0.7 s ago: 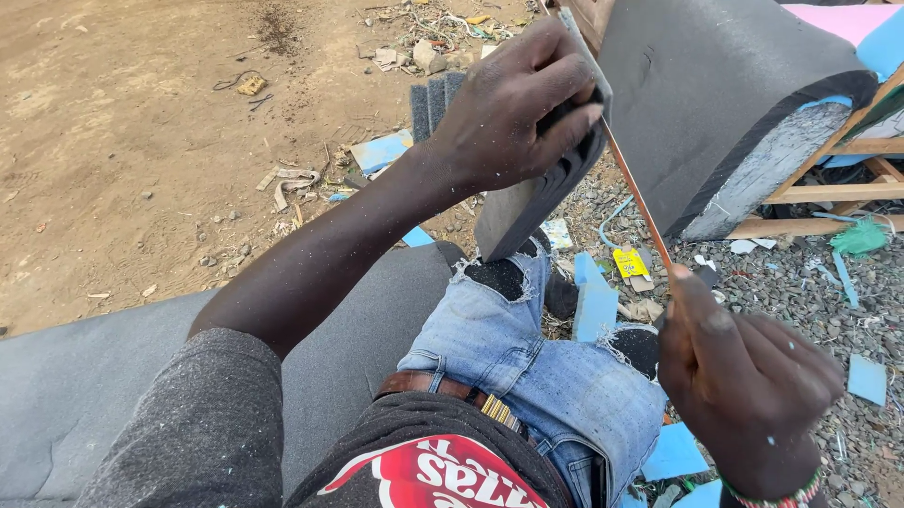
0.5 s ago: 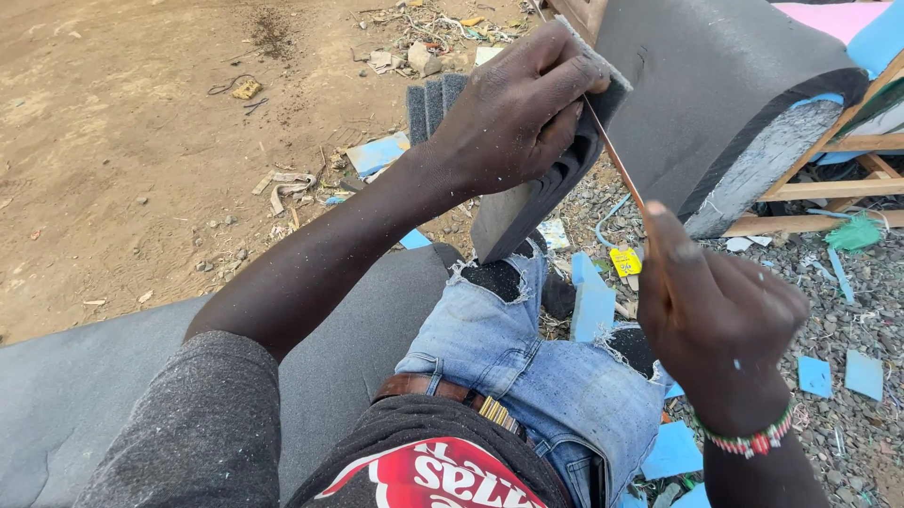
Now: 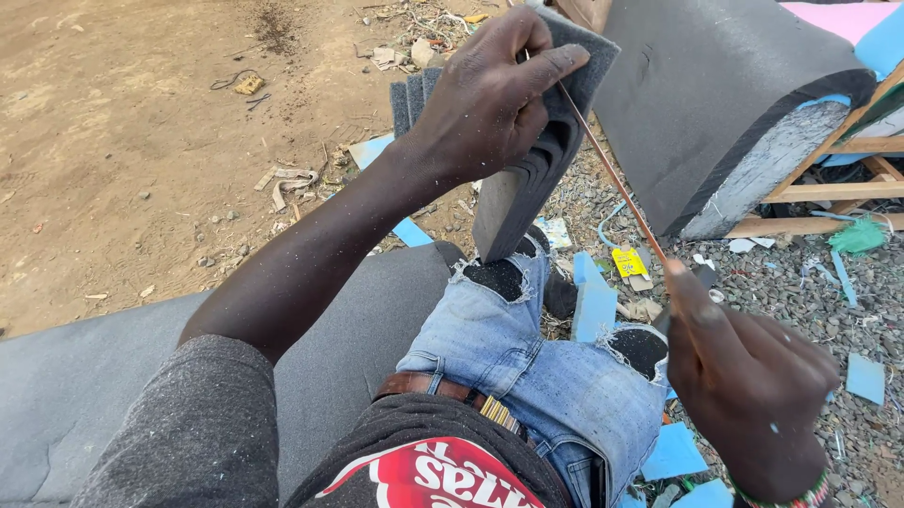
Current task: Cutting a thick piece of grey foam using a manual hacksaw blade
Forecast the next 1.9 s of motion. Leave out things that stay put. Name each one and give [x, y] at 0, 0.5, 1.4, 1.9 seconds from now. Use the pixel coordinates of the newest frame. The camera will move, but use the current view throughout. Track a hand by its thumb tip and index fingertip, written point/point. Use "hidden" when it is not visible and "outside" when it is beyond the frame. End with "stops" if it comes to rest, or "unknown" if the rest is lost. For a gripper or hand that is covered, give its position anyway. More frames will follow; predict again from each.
orange hacksaw blade: [607, 164] [607, 137] [597, 117] [627, 189]
left hand: [531, 82]/[576, 56] [539, 108]/[612, 80] [525, 112]/[602, 63] [510, 111]/[587, 66]
right hand: [677, 295]/[674, 267] [675, 240]/[680, 215] [673, 230]/[664, 208] [696, 326]/[699, 297]

